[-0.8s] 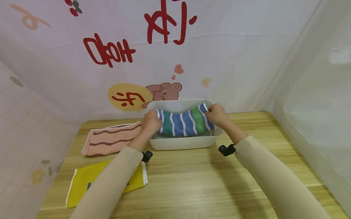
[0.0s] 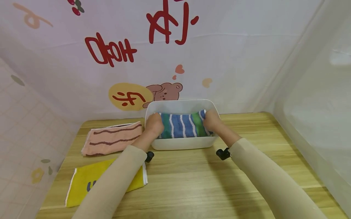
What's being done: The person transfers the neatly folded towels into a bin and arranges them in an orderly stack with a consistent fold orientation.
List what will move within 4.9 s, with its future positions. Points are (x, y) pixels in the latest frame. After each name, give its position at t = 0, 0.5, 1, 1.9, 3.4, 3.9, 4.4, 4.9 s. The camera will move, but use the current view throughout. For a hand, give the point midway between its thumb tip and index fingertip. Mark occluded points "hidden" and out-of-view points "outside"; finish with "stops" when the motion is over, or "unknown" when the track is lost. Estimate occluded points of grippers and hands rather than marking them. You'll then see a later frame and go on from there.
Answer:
yellow Youth towel: (96, 176) (96, 176) (96, 176) (96, 176) (96, 176) (106, 179) stops
left hand: (160, 123) (156, 111) (141, 114) (103, 129) unknown
right hand: (207, 121) (205, 110) (198, 112) (168, 131) (139, 158) (139, 159) (138, 165) (136, 170)

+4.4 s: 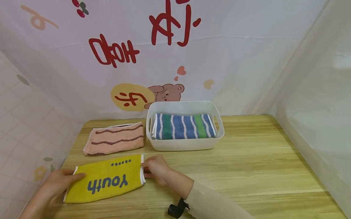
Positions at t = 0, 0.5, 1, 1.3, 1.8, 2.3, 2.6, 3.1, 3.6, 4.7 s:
yellow Youth towel: (106, 179) (107, 179) (107, 178) (108, 177) (115, 167) (122, 153) (133, 143) (150, 130) (162, 122) (181, 117)
left hand: (81, 177) (84, 176) (83, 171) (82, 167) (87, 157) (97, 142) (107, 133) (125, 117) (137, 110) (156, 108)
right hand: (139, 165) (137, 170) (140, 168) (142, 166) (149, 156) (161, 143) (170, 133) (185, 123) (197, 117) (209, 112)

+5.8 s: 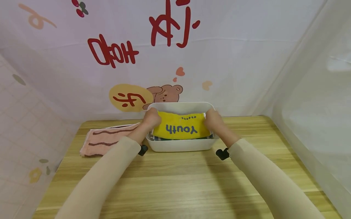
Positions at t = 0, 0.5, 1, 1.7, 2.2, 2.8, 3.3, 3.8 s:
left hand: (158, 118) (159, 120) (148, 111) (100, 112) (82, 119) (74, 128) (79, 135) (81, 140)
right hand: (207, 120) (206, 115) (196, 109) (173, 116) (153, 123) (125, 145) (122, 146) (126, 141)

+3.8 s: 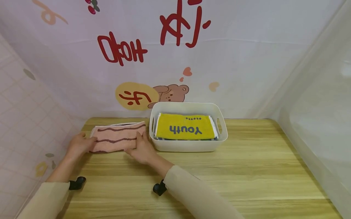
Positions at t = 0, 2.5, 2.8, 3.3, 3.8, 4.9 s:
pink wavy-striped towel: (117, 137) (111, 159) (111, 160) (110, 162) (105, 160) (143, 132)
left hand: (86, 137) (87, 154) (90, 156) (90, 156) (87, 153) (115, 128)
right hand: (131, 140) (135, 151) (132, 155) (128, 160) (130, 157) (170, 127)

